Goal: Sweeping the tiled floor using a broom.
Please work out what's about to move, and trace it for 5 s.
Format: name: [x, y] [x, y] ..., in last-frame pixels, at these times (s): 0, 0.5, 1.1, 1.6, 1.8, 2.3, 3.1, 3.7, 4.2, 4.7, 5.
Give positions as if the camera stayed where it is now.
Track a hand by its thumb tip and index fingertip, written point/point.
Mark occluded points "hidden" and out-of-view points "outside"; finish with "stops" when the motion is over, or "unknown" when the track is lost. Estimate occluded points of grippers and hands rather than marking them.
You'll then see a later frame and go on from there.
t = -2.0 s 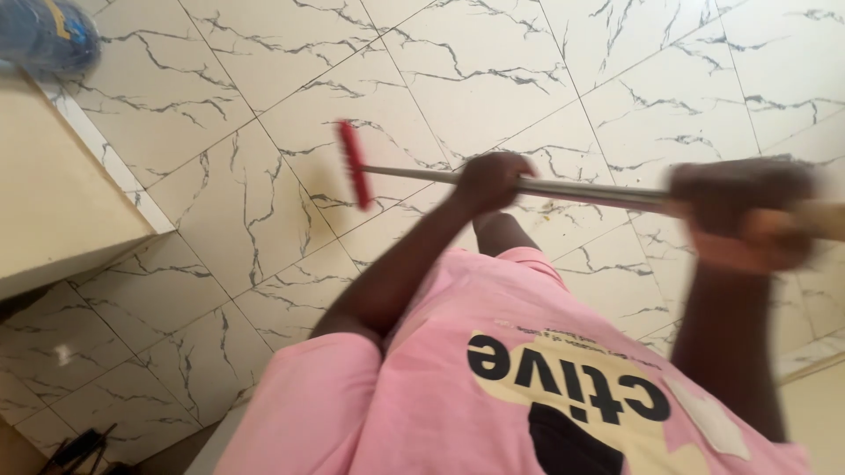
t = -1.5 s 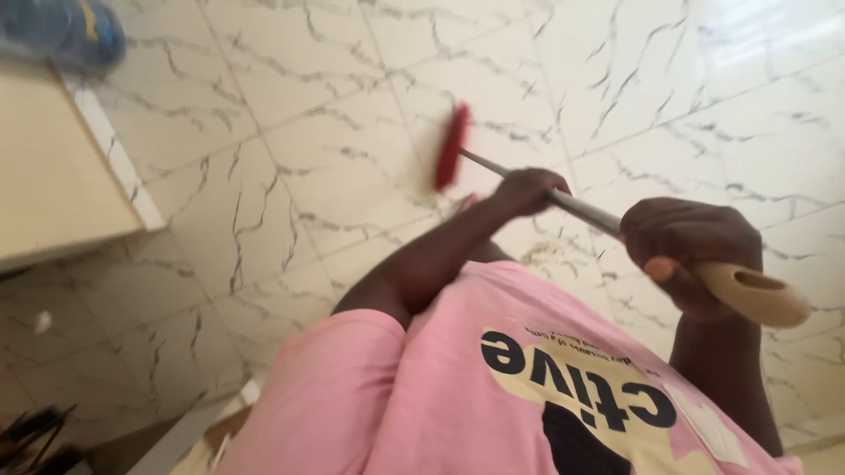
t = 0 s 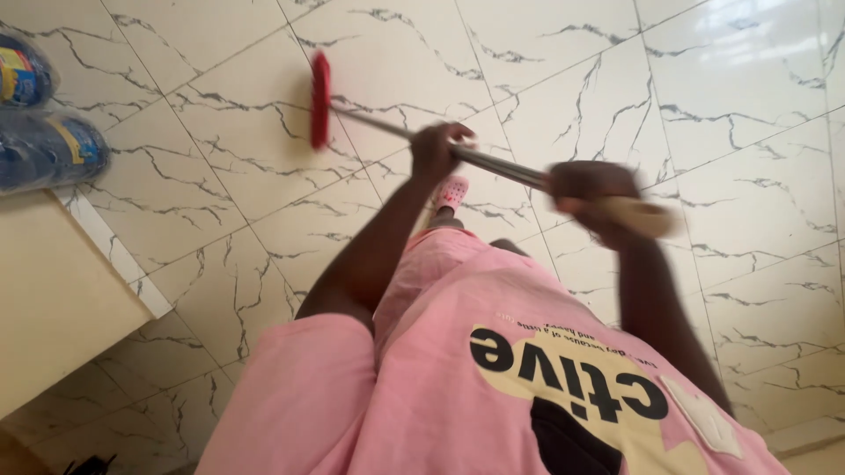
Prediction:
red broom with long metal handle: [469, 156] [661, 132] [776, 36] outside outside outside outside outside outside outside outside
left hand: [480, 145]/[472, 143] [646, 130]/[650, 133] [683, 70]/[689, 77] outside outside outside outside outside outside outside outside
right hand: [572, 210]/[584, 212] [820, 180]/[842, 198] outside outside outside unknown

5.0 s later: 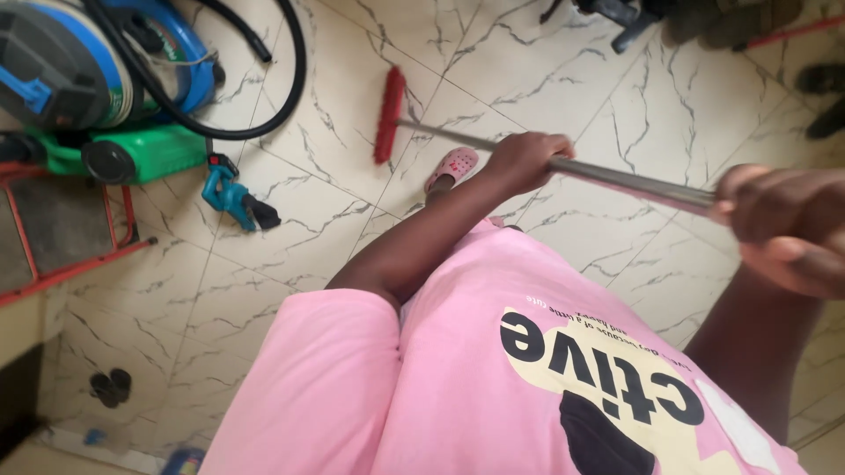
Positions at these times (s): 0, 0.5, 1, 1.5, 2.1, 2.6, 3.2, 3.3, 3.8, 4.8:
red broom with long metal handle: [568, 168] [430, 165] [389, 164] [437, 185] [457, 256] [289, 185] [165, 140] [160, 139] [150, 99] [271, 134]
left hand: [557, 158]/[563, 158] [435, 154]/[438, 150] [390, 140]/[399, 137] [436, 160]/[445, 155] [447, 217]/[457, 214] [335, 152]/[347, 151] [235, 120]/[237, 115] [237, 118]/[241, 116] [233, 72]/[239, 70] [335, 110]/[332, 113]
right hand: [773, 245]/[803, 255] [513, 209]/[551, 202] [459, 219]/[487, 215] [511, 247]/[542, 252] [545, 344]/[582, 342] [293, 300]/[326, 303] [93, 222]/[141, 236] [78, 236]/[127, 252] [59, 212]/[118, 216] [209, 258]/[260, 264]

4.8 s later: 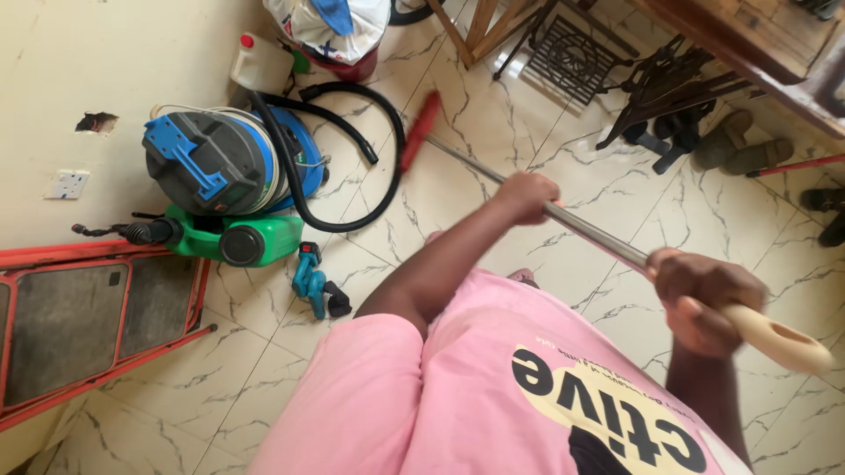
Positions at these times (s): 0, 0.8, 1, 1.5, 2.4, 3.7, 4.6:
red broom with long metal handle: [565, 218] [525, 228] [559, 224] [527, 229] [562, 200] outside outside
left hand: [558, 203]/[549, 205] [512, 218]/[508, 218] [550, 215]/[543, 216] [514, 222]/[511, 222] [554, 218]/[565, 194] [792, 327]/[795, 336] [775, 304]/[773, 303]
right hand: [677, 305]/[698, 313] [618, 289]/[646, 298] [678, 291]/[701, 304] [622, 290]/[650, 298] [610, 250]/[610, 253] outside outside

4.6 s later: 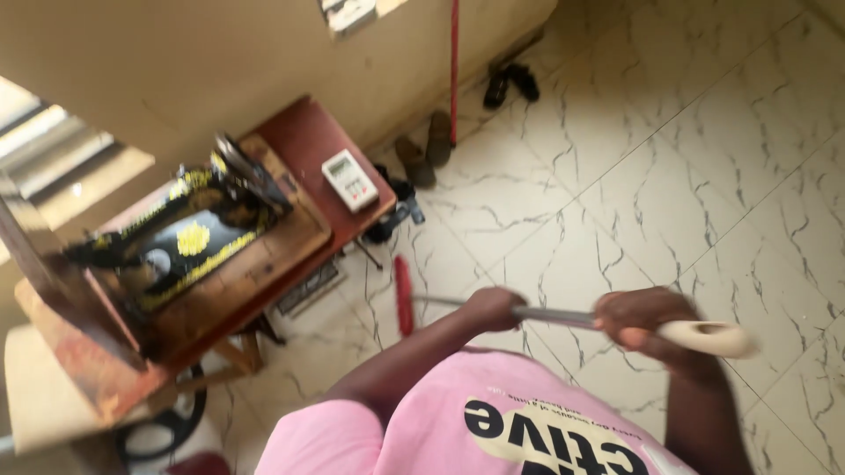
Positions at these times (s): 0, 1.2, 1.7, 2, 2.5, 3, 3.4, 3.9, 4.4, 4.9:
red broom with long metal handle: [541, 314] [600, 463] [589, 385] outside outside outside outside outside outside outside
left hand: [520, 323]/[520, 319] [574, 465]/[577, 457] [575, 371]/[575, 371] outside outside outside outside [811, 455]/[803, 447] outside outside
right hand: [622, 343]/[629, 346] outside outside outside outside outside outside outside outside outside

